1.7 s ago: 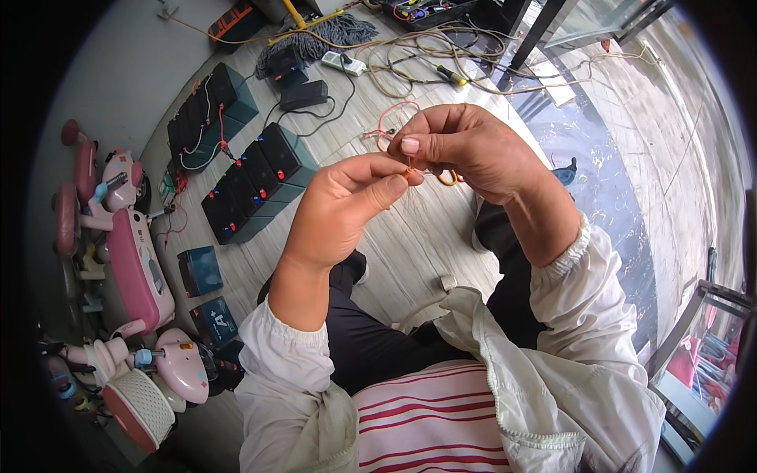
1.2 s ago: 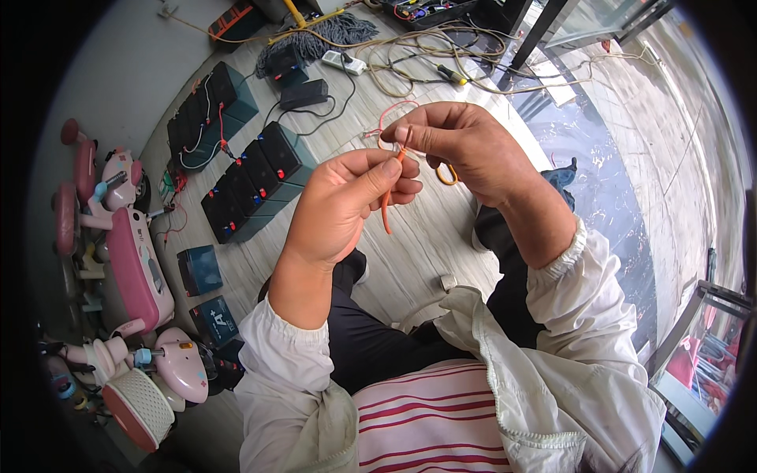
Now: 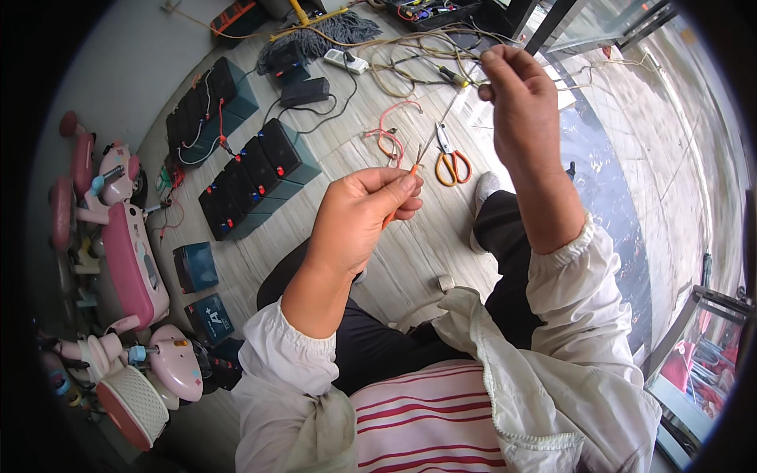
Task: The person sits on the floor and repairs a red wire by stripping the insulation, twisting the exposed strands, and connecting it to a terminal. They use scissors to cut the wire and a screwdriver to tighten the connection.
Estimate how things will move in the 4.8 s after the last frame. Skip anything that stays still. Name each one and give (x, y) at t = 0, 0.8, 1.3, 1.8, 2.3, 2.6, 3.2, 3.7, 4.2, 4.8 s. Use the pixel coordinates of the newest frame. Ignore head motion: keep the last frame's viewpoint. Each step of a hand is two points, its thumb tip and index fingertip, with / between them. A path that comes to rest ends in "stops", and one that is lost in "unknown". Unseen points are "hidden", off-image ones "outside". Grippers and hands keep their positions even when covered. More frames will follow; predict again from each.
short orange-red wire with exposed copper strands: (408, 181) (383, 184) (381, 190) (375, 188) (354, 177) (377, 185) (390, 186) (378, 188) (356, 184) (369, 180)
left hand: (405, 173)/(414, 178) (380, 156)/(400, 156) (382, 162)/(400, 157) (381, 160)/(395, 162) (349, 141)/(368, 141) (377, 154)/(397, 154) (388, 178)/(405, 178) (381, 158)/(397, 158) (361, 149)/(372, 148) (372, 148)/(390, 147)
right hand: (485, 55)/(481, 56) (412, 120)/(413, 130) (401, 125)/(402, 133) (445, 84)/(425, 77) (480, 97)/(473, 103) (405, 137)/(404, 143) (394, 148)/(384, 157) (408, 116)/(405, 123) (515, 42)/(507, 47) (403, 123)/(411, 134)

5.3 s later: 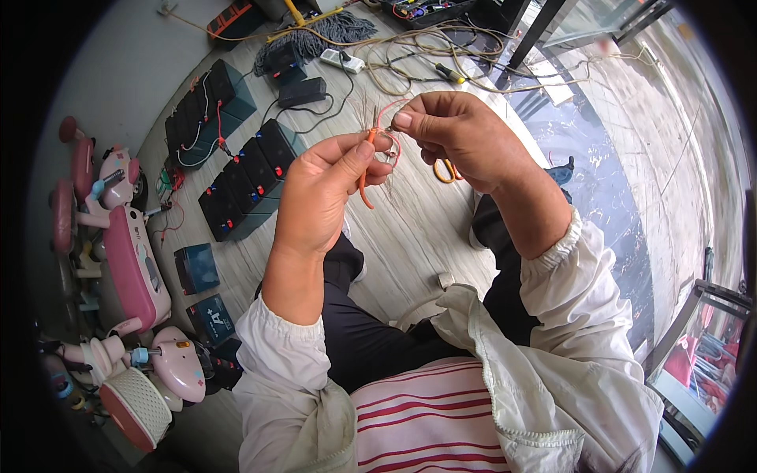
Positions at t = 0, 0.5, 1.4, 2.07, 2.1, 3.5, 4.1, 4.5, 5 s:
short orange-red wire with exposed copper strands: (363, 174) (378, 178) (382, 145) (358, 179) (354, 176) (372, 173) (375, 150) (379, 166) (384, 175)
left hand: (365, 142)/(381, 139) (375, 153)/(394, 148) (378, 147)/(388, 144) (360, 147)/(373, 147) (354, 144)/(368, 144) (364, 144)/(387, 139) (369, 145)/(387, 137) (371, 151)/(395, 145) (377, 159)/(400, 161)
right hand: (396, 121)/(403, 131) (399, 116)/(403, 136) (392, 122)/(393, 126) (515, 36)/(506, 35) (527, 33)/(518, 31) (407, 105)/(401, 116) (399, 110)/(394, 119) (407, 98)/(393, 107) (396, 128)/(375, 131)

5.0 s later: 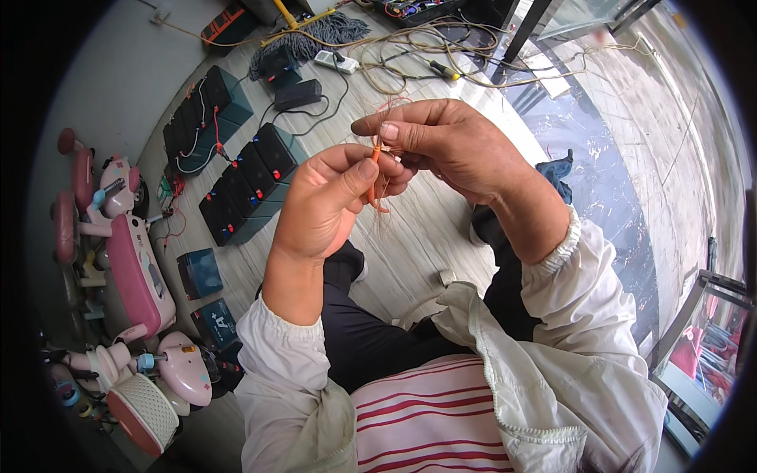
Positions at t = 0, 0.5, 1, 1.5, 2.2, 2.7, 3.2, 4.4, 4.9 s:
short orange-red wire with exposed copper strands: (374, 175) (366, 175) (380, 178) (360, 172) (376, 150) (370, 151) (355, 182) (366, 175) (354, 164)
left hand: (366, 160)/(389, 161) (355, 155)/(377, 145) (368, 168)/(391, 161) (352, 147)/(370, 146) (373, 154)/(379, 152) (367, 153)/(373, 158) (363, 151)/(374, 162) (353, 153)/(377, 150) (353, 144)/(369, 140)
right hand: (384, 128)/(364, 131) (390, 117)/(380, 126) (382, 130)/(375, 137) (401, 109)/(400, 109) (395, 144)/(392, 138) (392, 146)/(392, 136) (396, 118)/(405, 113) (393, 122)/(395, 112) (381, 144)/(382, 126)

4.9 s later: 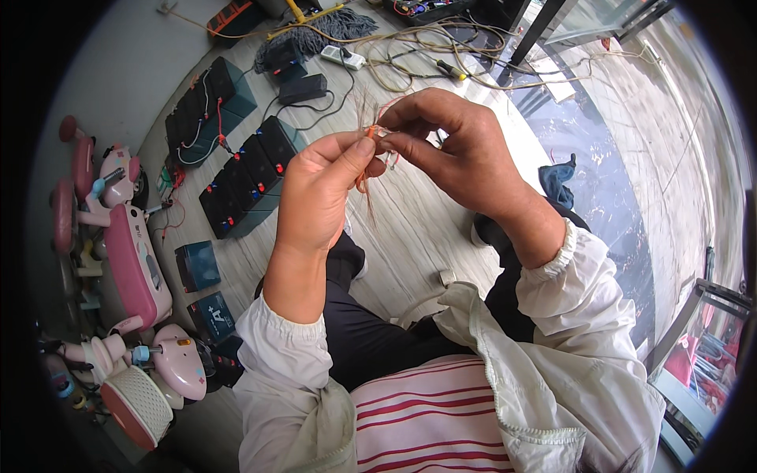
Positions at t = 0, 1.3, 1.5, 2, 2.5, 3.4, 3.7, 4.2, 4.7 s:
short orange-red wire with exposed copper strands: (365, 160) (316, 158) (355, 157) (372, 161) (356, 167) (372, 152) (375, 143) (374, 149) (389, 134)
left hand: (365, 140)/(380, 136) (309, 131)/(328, 130) (341, 130)/(366, 128) (367, 140)/(385, 138) (361, 146)/(374, 143) (368, 137)/(381, 134) (372, 139)/(386, 133) (367, 136)/(378, 137) (385, 126)/(401, 124)
right hand: (394, 140)/(395, 122) (435, 88)/(436, 78) (402, 122)/(395, 112) (398, 122)/(401, 107) (410, 98)/(409, 93) (394, 114)/(390, 120) (392, 112)/(385, 115) (395, 113)/(391, 118) (405, 102)/(414, 99)

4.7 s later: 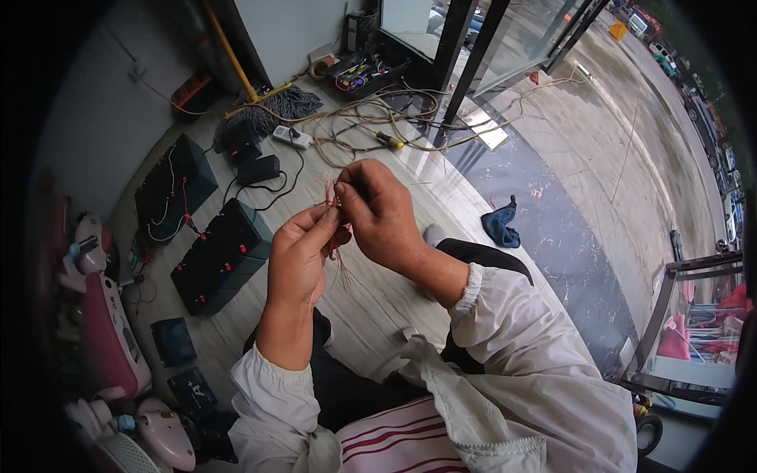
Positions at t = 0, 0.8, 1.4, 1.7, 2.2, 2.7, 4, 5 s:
short orange-red wire with exposed copper strands: (332, 219) (323, 217) (325, 231) (332, 244) (316, 238) (327, 240) (320, 238) (288, 229)
left hand: (328, 213)/(341, 209) (323, 218)/(329, 216) (325, 219)/(333, 216) (330, 232)/(340, 235) (305, 220)/(323, 216) (315, 223)/(332, 212) (312, 216)/(325, 216) (275, 212)/(288, 206)
right hand: (342, 192)/(349, 188) (339, 205)/(326, 175) (341, 207)/(343, 195) (377, 140)/(383, 137) (358, 207)/(359, 201) (347, 201)/(350, 192) (343, 209)/(340, 189) (376, 179)/(377, 171)

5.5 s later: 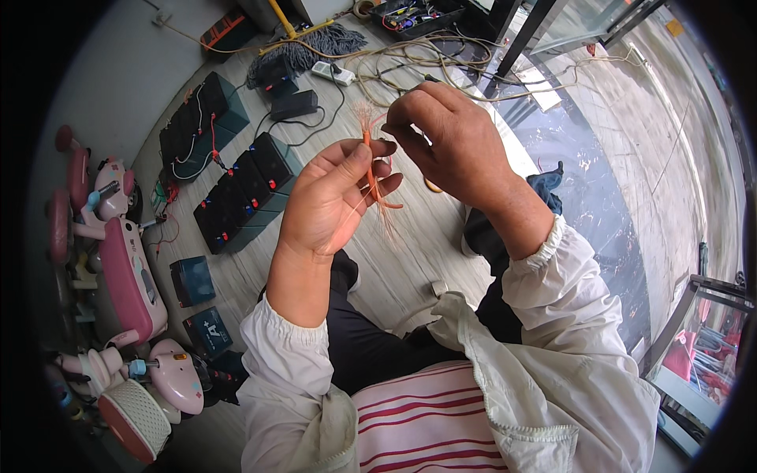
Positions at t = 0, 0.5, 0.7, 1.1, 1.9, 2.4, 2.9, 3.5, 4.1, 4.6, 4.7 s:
left hand: (358, 148)/(377, 143) (352, 146)/(369, 145) (353, 146)/(369, 145) (369, 151)/(384, 156) (353, 147)/(375, 144) (344, 149)/(366, 144) (356, 156)/(377, 154) (365, 156)/(383, 154) (359, 149)/(375, 150) (372, 154)/(386, 160) (381, 167)/(395, 174)
right hand: (399, 135)/(406, 119) (398, 145)/(378, 104) (396, 141)/(388, 117) (396, 129)/(402, 122) (395, 135)/(401, 124) (401, 121)/(400, 112) (392, 129)/(392, 116) (388, 127)/(392, 124) (391, 140)/(387, 115) (392, 128)/(395, 124) (411, 103)/(416, 98)

